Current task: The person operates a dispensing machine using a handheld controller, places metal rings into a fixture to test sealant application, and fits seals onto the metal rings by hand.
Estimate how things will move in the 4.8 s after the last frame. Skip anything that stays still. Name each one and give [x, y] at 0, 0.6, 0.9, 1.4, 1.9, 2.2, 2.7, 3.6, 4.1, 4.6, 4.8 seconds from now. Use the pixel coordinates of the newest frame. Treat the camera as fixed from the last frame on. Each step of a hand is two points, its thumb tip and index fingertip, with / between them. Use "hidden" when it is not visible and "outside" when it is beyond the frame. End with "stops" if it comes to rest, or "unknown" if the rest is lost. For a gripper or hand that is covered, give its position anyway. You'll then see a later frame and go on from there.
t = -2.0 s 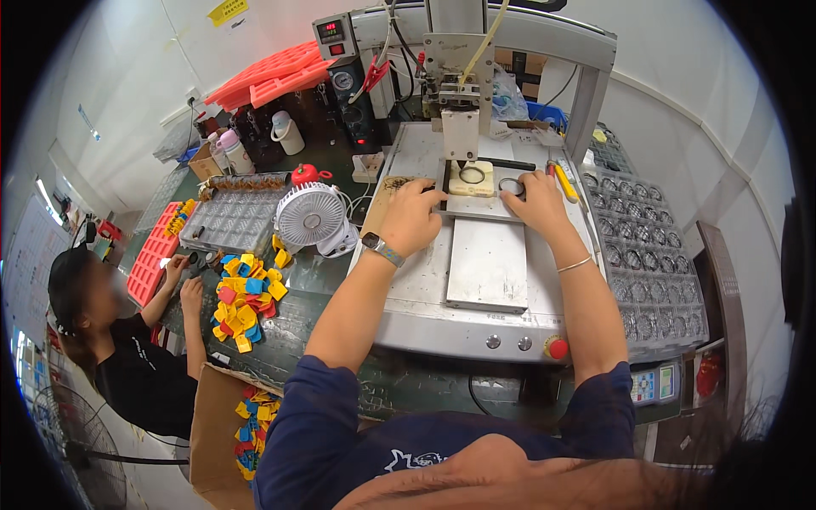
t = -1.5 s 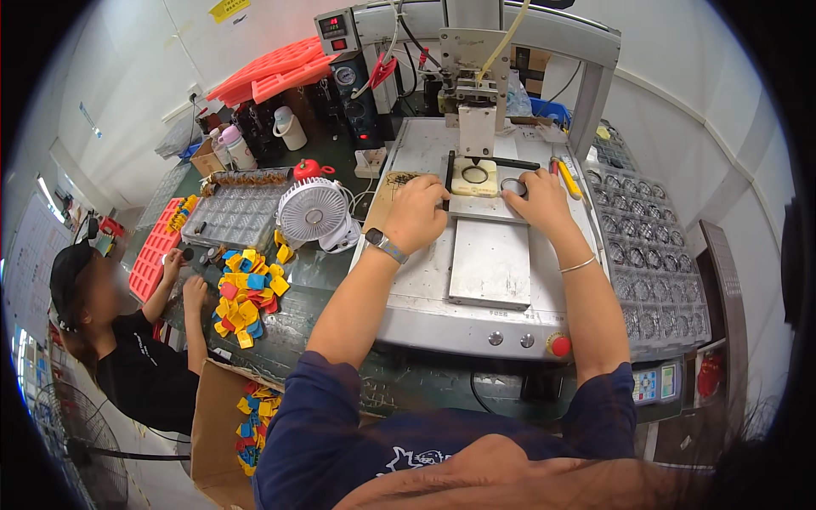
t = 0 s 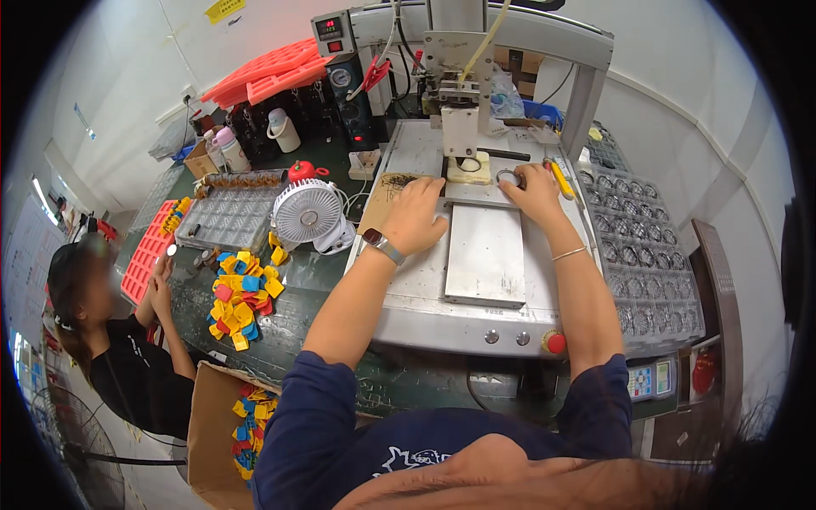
dark metal ring: [469, 164] [469, 164] [469, 164] [468, 198] [461, 277] [457, 311] [453, 322] [443, 350] [361, 339] hidden hidden
dark metal ring: [509, 178] [514, 190] [513, 190] [515, 197] [473, 201] [471, 203] [469, 203] [467, 206] [473, 192] stops
left hand: [435, 217]/[438, 181] [431, 201]/[423, 176] [458, 205]/[445, 185] [474, 194]/[453, 168] [465, 288]/[404, 236] [463, 313]/[374, 294] [459, 335]/[374, 247] [455, 356]/[355, 310] [382, 350]/[291, 302] [310, 299]/[289, 280] [306, 316]/[292, 303]
right hand: [503, 185]/[519, 175] [500, 191]/[519, 185] [495, 193]/[514, 185] [497, 201]/[510, 185] [464, 205]/[467, 189] [464, 204]/[468, 191] [465, 204]/[472, 193] [463, 204]/[468, 176] [472, 203]/[464, 167] [582, 342]/[604, 322] [577, 340]/[595, 322]

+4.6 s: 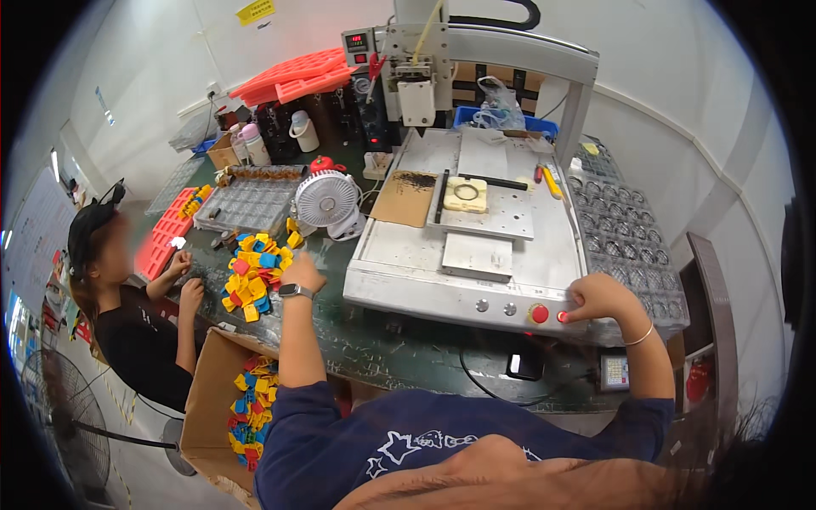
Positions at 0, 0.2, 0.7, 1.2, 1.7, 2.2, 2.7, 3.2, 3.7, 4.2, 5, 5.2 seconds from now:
stack of metal rings: hidden hidden hidden hidden hidden hidden hidden [571, 189] [459, 200] [457, 224] [460, 205] [456, 200]
left hand: [321, 279]/[303, 261] [315, 296]/[303, 284] [412, 165]/[396, 146] [430, 177]/[425, 170] [432, 179]/[427, 173] [431, 178]/[427, 173] [433, 178]/[429, 175] [448, 186]/[443, 181] [467, 222]/[479, 196] [472, 246]/[479, 217] [469, 224]/[476, 201] [460, 209]/[472, 197]
right hand: [567, 323]/[588, 306] [563, 321]/[580, 307] [586, 247]/[598, 246] [607, 236]/[622, 238] [623, 236]/[639, 237] [638, 251]/[652, 252] [651, 258]/[665, 258] [578, 193]/[580, 183] [464, 197]/[458, 184] [458, 218]/[448, 201] [475, 210]/[465, 182] [452, 228]/[460, 181]

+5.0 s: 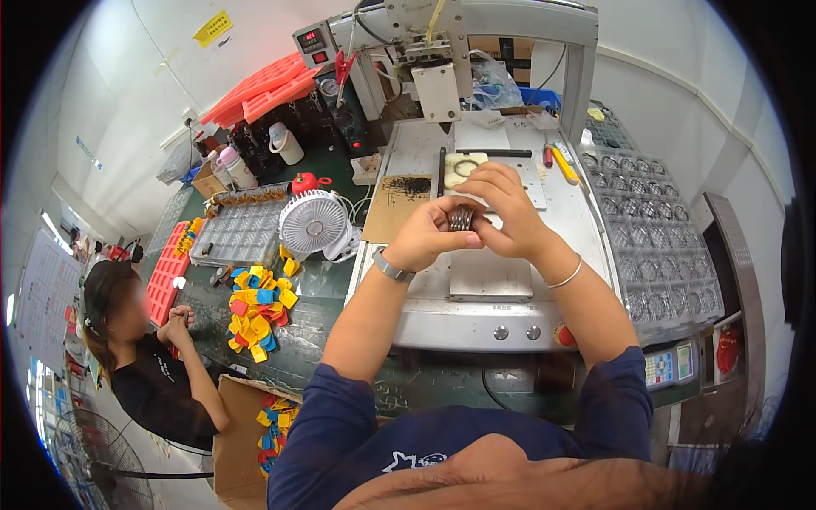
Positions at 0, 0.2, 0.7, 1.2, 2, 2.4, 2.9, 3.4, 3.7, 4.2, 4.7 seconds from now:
stack of metal rings: [462, 218] [455, 214] [454, 219] [471, 209] [462, 199] [461, 195] [461, 199] [462, 208] [464, 213] [462, 202] [467, 207]
left hand: [475, 242]/[481, 208] [461, 225]/[474, 205] [454, 216]/[473, 205] [465, 207]/[477, 209] [467, 204]/[473, 198] [474, 212]/[472, 178] [479, 220]/[477, 176] [470, 200]/[478, 193] [470, 203]/[478, 199] [476, 220]/[468, 174] [479, 226]/[461, 173]
right hand: [480, 223]/[463, 191] [455, 249]/[457, 191] [460, 239]/[449, 191] [463, 228]/[460, 185] [474, 220]/[469, 183] [472, 216]/[474, 189] [473, 218]/[472, 185] [472, 222]/[466, 190] [472, 224]/[466, 193] [470, 226]/[467, 194] [467, 231]/[459, 196]

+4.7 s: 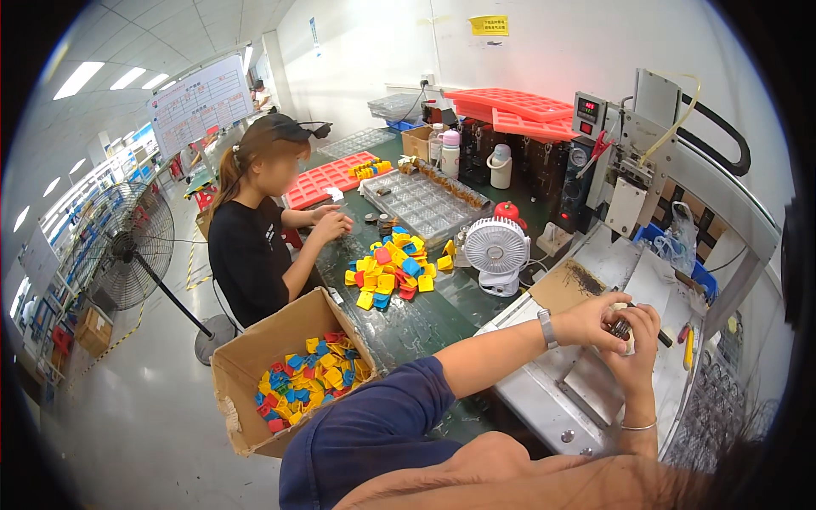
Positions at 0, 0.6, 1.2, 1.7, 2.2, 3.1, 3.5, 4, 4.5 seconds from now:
left hand: [617, 348]/[629, 300] [617, 331]/[630, 323] [613, 324]/[625, 322] [609, 324]/[626, 300] [612, 332]/[628, 311] [613, 320]/[622, 316] [617, 323]/[626, 317] [618, 326]/[622, 325] [621, 323]/[624, 325]

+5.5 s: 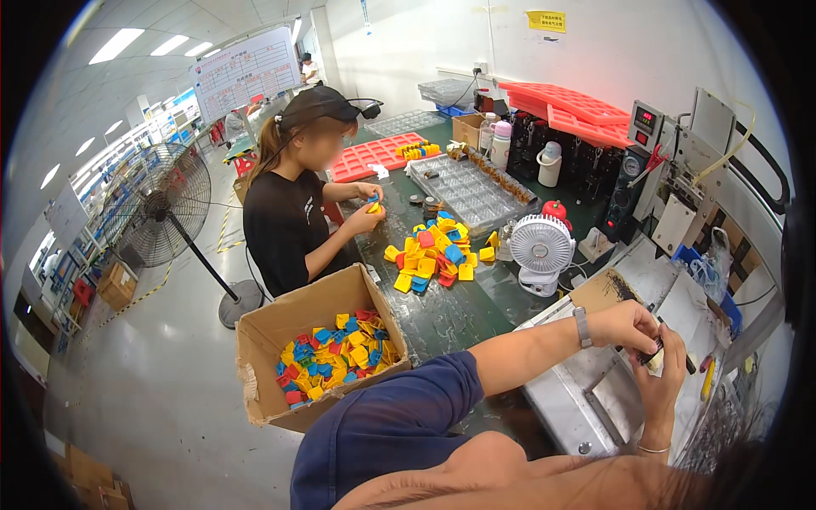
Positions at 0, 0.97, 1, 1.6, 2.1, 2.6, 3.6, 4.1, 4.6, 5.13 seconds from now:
left hand: [650, 349]/[654, 342] [645, 374]/[655, 362] [645, 376]/[655, 363] [649, 371]/[657, 358] [646, 376]/[659, 357] [641, 381]/[657, 363] [643, 376]/[655, 366] [651, 365]/[661, 351] [649, 370]/[660, 354] [649, 371]/[667, 350]

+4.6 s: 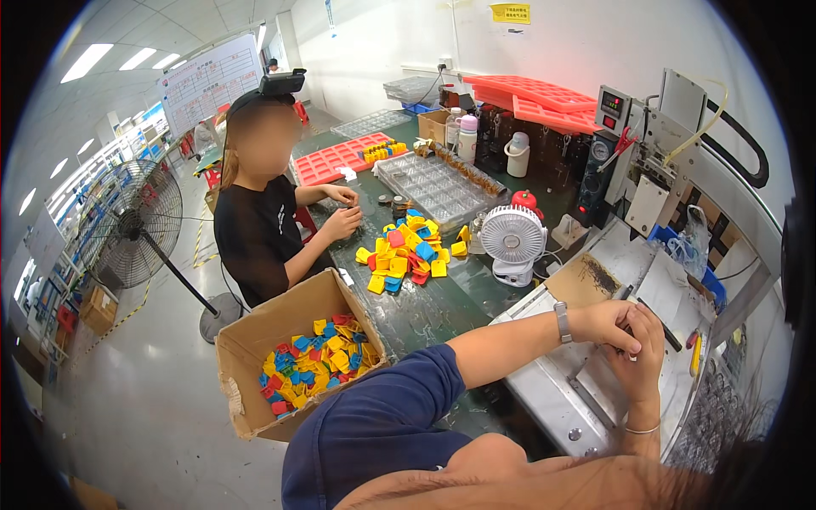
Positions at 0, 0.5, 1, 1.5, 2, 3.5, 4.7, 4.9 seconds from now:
dark metal ring: hidden hidden hidden hidden hidden [634, 322] [647, 304] [631, 283]
stack of metal rings: [627, 329] [630, 330] [633, 330] [632, 332] [630, 332] [663, 341] stops
left hand: [633, 352]/[642, 335] [632, 353]/[649, 330] [630, 352]/[643, 335] [631, 352]/[644, 335] [629, 360]/[640, 342] [603, 251]/[614, 254] [647, 316]/[656, 246] [630, 304]/[628, 229]
right hand: [613, 340]/[629, 314] [612, 341]/[633, 314] [620, 336]/[638, 312] [619, 336]/[636, 312] [620, 337]/[635, 312] [653, 349]/[668, 336] stops

